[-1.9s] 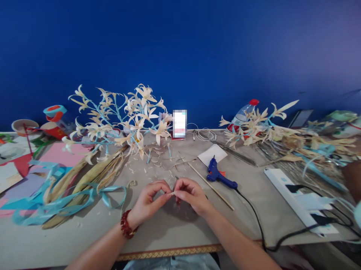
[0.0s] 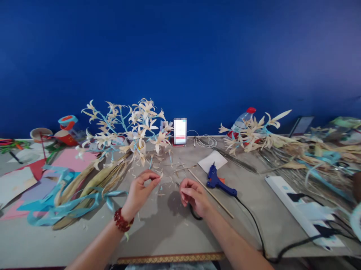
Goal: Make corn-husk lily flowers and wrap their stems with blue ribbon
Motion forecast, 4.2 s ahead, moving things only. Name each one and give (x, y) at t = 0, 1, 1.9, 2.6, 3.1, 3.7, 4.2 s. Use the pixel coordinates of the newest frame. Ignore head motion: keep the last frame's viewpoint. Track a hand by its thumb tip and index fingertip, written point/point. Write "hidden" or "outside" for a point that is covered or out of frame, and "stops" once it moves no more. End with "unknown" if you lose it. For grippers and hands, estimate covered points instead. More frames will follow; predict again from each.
long thin corn-husk strip with curled end: (125, 231) (125, 231) (125, 231) (161, 220) (165, 202) (172, 201) (174, 198)
left hand: (159, 178)/(160, 179) (152, 166)/(152, 168) (132, 195)/(132, 197) (165, 200)/(163, 203) (165, 206)/(166, 203) (163, 202)/(161, 208) (164, 205)/(164, 208)
right hand: (181, 189)/(184, 191) (179, 184)/(181, 189) (189, 209)/(186, 207) (165, 193)/(170, 196) (176, 189)/(177, 192) (183, 199)/(182, 189) (176, 196)/(178, 199)

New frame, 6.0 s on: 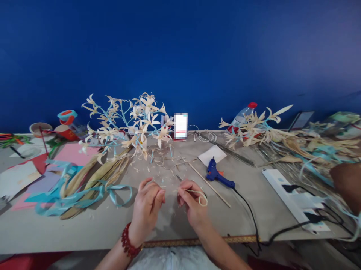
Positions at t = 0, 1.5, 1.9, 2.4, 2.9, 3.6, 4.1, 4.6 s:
long thin corn-husk strip with curled end: (174, 191) (171, 195) (167, 196) (169, 195) (164, 199) (161, 202) (160, 213) (173, 187)
left hand: (161, 191)/(164, 203) (163, 193)/(166, 201) (167, 194)/(167, 189) (167, 193)/(168, 204) (176, 197)/(174, 194) (175, 195)/(173, 194) (171, 189)/(168, 207) (171, 182)/(171, 200)
right hand: (180, 190)/(181, 192) (182, 192)/(180, 196) (182, 192)/(180, 198) (183, 191)/(180, 198) (182, 190)/(179, 197) (180, 191)/(178, 197) (184, 191)/(181, 195) (194, 181)/(192, 179)

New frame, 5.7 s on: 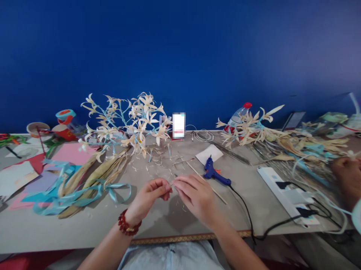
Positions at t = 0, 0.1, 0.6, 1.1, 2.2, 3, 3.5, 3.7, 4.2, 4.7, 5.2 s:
long thin corn-husk strip with curled end: (171, 185) (171, 188) (173, 189) (171, 187) (175, 187) (178, 188) (178, 190) (177, 188) stops
left hand: (170, 186)/(170, 194) (170, 186)/(170, 194) (169, 185)/(168, 187) (169, 180)/(170, 183) (173, 187)/(172, 188) (174, 190)/(173, 195) (174, 191)/(173, 196) (171, 190)/(171, 194) (171, 191)/(171, 195) (171, 189)/(170, 195) (168, 190)/(172, 192)
right hand: (181, 190)/(170, 185) (177, 188)/(169, 186) (172, 186)/(174, 188) (172, 181)/(175, 182) (176, 179)/(177, 187) (178, 181)/(188, 193) (180, 183)/(187, 192) (183, 178)/(193, 194) (182, 181)/(190, 192) (179, 195)/(177, 184) (181, 177)/(190, 192)

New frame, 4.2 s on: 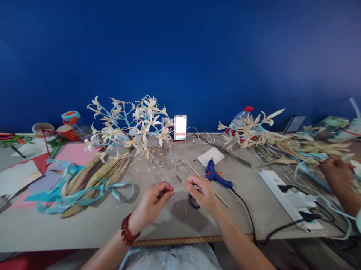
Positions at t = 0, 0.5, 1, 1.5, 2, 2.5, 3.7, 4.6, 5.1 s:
left hand: (173, 192)/(173, 196) (172, 190)/(172, 196) (170, 191)/(174, 193) (172, 190)/(174, 196) (170, 191)/(173, 194) (171, 191)/(170, 194) (167, 188)/(172, 187) (167, 187)/(169, 187) (170, 190)/(170, 190)
right hand: (184, 182)/(191, 193) (181, 196)/(178, 185) (183, 178)/(191, 193) (180, 185)/(181, 189) (184, 178)/(184, 182) (185, 186)/(180, 185) (183, 185)/(184, 190) (177, 192)/(176, 196) (178, 190)/(177, 195)

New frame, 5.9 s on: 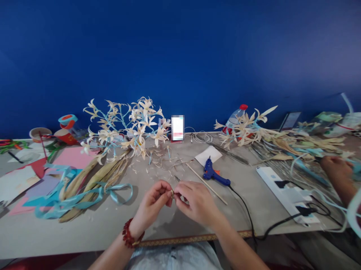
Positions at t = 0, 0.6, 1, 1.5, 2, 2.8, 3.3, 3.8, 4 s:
long thin corn-husk strip with curled end: (173, 193) (171, 194) (172, 194) (173, 193) (172, 195) (178, 187) (178, 188) (175, 184) (173, 180)
left hand: (172, 191)/(172, 194) (171, 192)/(171, 193) (171, 193)/(171, 194) (172, 192)/(171, 194) (172, 192)/(170, 196) (172, 193)/(175, 190) (172, 193)/(173, 195) (171, 189)/(172, 192) (167, 185)/(168, 188)
right hand: (177, 196)/(176, 198) (177, 197)/(172, 196) (177, 196)/(173, 197) (176, 193)/(175, 195) (176, 195)/(177, 201) (186, 180)/(186, 183) (188, 181)/(187, 183) (184, 179)/(184, 181) (179, 177)/(179, 179)

